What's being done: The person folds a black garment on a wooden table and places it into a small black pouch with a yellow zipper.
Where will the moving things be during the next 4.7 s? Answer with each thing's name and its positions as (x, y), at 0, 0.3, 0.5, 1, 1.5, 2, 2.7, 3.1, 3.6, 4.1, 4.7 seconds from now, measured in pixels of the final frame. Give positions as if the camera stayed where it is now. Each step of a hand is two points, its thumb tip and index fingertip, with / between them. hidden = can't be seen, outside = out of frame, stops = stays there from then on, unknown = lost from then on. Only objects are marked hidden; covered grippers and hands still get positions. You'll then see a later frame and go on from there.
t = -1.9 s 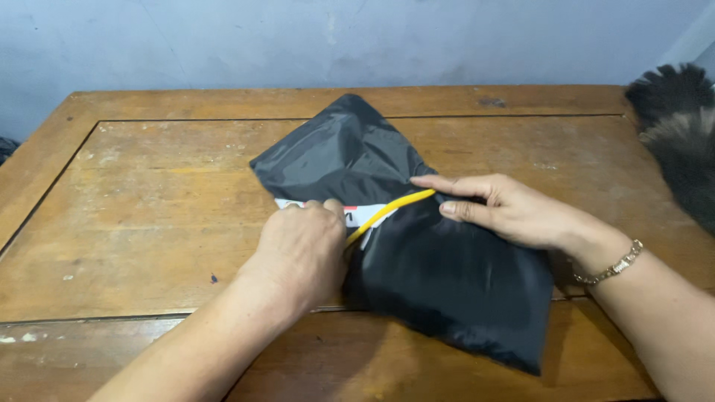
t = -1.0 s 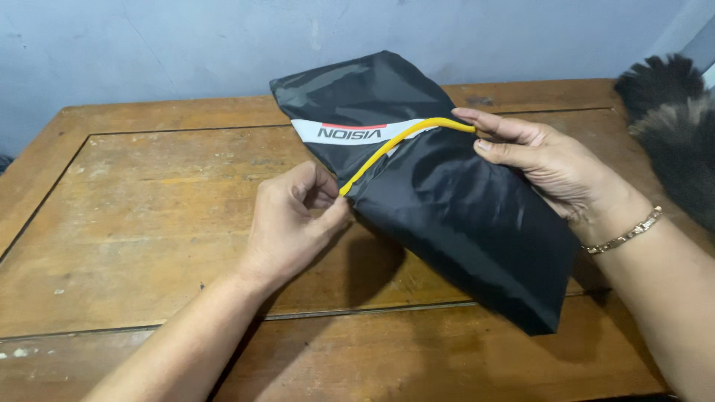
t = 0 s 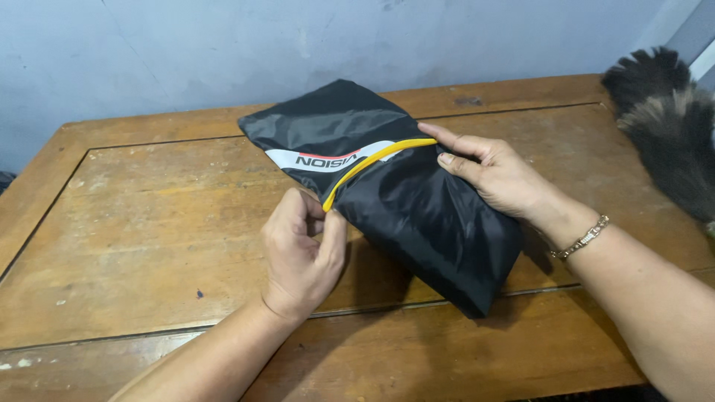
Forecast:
black pouch with yellow zipper: (333, 132) (327, 135) (324, 140) (334, 130) (332, 123) (352, 112) (369, 100) (370, 181) (383, 187) (390, 191) (378, 184)
folded black garment: (430, 223) (432, 229) (432, 230) (430, 229) (426, 227) (433, 217) (397, 248) hidden hidden hidden hidden
left hand: (327, 213)/(323, 228) (338, 226)/(334, 237) (337, 228)/(332, 242) (347, 222)/(329, 202) (338, 212)/(333, 215) (377, 237)/(345, 219) (375, 247)/(363, 176) (347, 289)/(354, 218) (376, 257)/(361, 211) (386, 203)/(327, 133) (405, 203)/(350, 175)
right hand: (439, 164)/(426, 130) (436, 166)/(421, 135) (434, 170)/(420, 138) (437, 167)/(423, 136) (433, 164)/(423, 134) (455, 152)/(458, 115) (448, 216)/(445, 184) (428, 256)/(418, 219) (413, 259)/(401, 191) (444, 211)/(431, 156) (400, 168)/(408, 174)

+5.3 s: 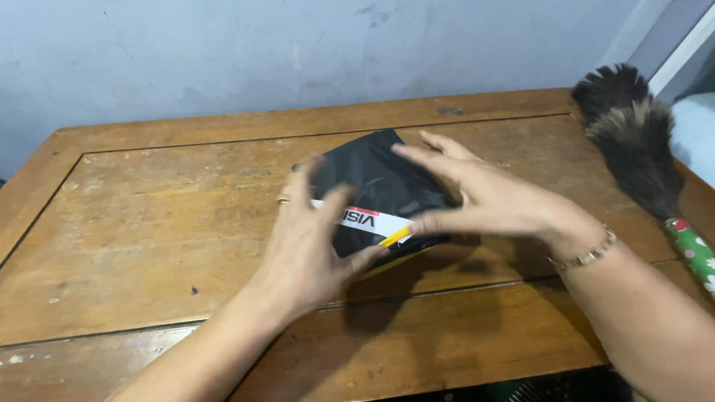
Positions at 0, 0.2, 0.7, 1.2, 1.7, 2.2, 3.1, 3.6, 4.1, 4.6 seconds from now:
black pouch with yellow zipper: (369, 195) (361, 195) (358, 192) (352, 202) (358, 208) (358, 208) (363, 202) (385, 200) (408, 228) (377, 290)
folded black garment: hidden hidden hidden hidden hidden hidden hidden hidden (440, 209) (371, 284)
left hand: (384, 258)/(358, 197) (377, 262)/(356, 249) (376, 260)/(370, 257) (383, 281)/(387, 280) (384, 220)/(393, 185) (395, 233)/(402, 192) (394, 276)/(406, 208) (416, 242)/(370, 136) (412, 264)/(396, 244) (383, 356)/(365, 246)
right hand: (413, 237)/(396, 155) (417, 260)/(387, 208) (399, 245)/(393, 227) (387, 216)/(393, 228) (430, 246)/(400, 192) (418, 200)/(428, 220) (415, 224)/(436, 222) (425, 191)/(432, 171) (449, 233)/(397, 178) (486, 315)/(421, 275)

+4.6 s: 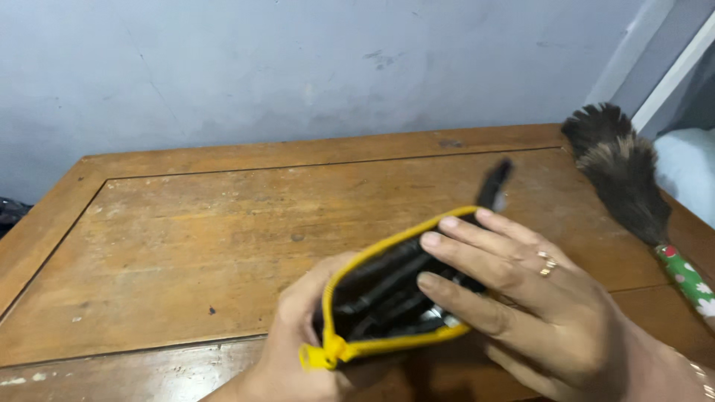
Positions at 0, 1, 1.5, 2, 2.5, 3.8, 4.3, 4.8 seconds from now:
black pouch with yellow zipper: (391, 301) (350, 273) (351, 267) (336, 284) (348, 289) (400, 252) (411, 252) (378, 251)
folded black garment: (385, 296) (324, 282) (322, 285) (319, 294) (359, 273) (412, 239) (448, 223) (442, 209)
left hand: (397, 362)/(379, 263) (371, 336)/(345, 229) (380, 312)/(357, 232) (371, 297)/(363, 248) (361, 298)/(359, 248) (373, 315)/(372, 248) (368, 307)/(346, 237) (345, 296)/(323, 229)
right hand: (487, 322)/(430, 287) (382, 308)/(329, 281) (362, 286)/(324, 307) (354, 304)/(321, 296) (385, 318)/(348, 256) (326, 400)/(320, 349) (347, 286)/(356, 290) (330, 258)/(339, 262)

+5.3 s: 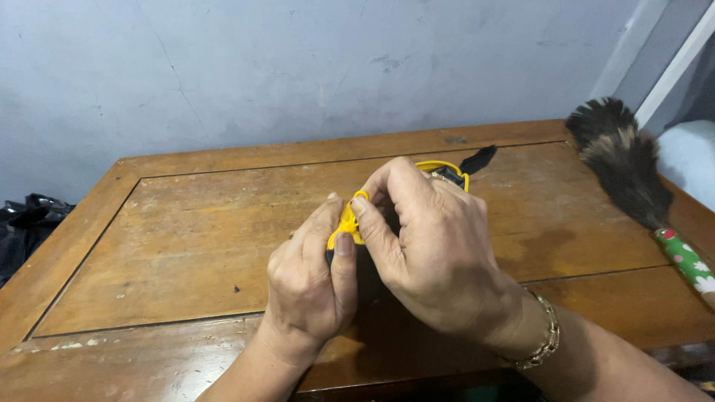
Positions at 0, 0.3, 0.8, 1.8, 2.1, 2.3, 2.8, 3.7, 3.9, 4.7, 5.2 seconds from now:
black pouch with yellow zipper: (385, 218) (379, 224) (387, 223) (382, 248) (385, 257) (376, 267) (366, 298) (371, 301) (370, 299) (375, 301) (377, 304)
folded black garment: (447, 175) (446, 177) (442, 176) hidden hidden hidden (366, 239) (375, 249) (397, 241) (374, 251) (384, 243)
left hand: (343, 248)/(335, 208) (366, 258)/(343, 203) (360, 243)/(370, 232) (357, 245)/(354, 221) (415, 292)/(358, 272) (376, 268)/(350, 254) (389, 293)/(339, 290) (403, 288)/(337, 291) (387, 279)/(354, 288) (407, 296)/(344, 293) (417, 293)/(343, 289)
right hand: (358, 208)/(371, 209) (351, 204)/(363, 209) (358, 209)/(369, 210) (388, 190)/(399, 195) (368, 223)/(381, 232) (389, 239)/(377, 218) (393, 283)/(369, 245) (396, 294)/(411, 298) (391, 274)/(361, 262) (406, 280)/(404, 275) (405, 293)/(411, 283)

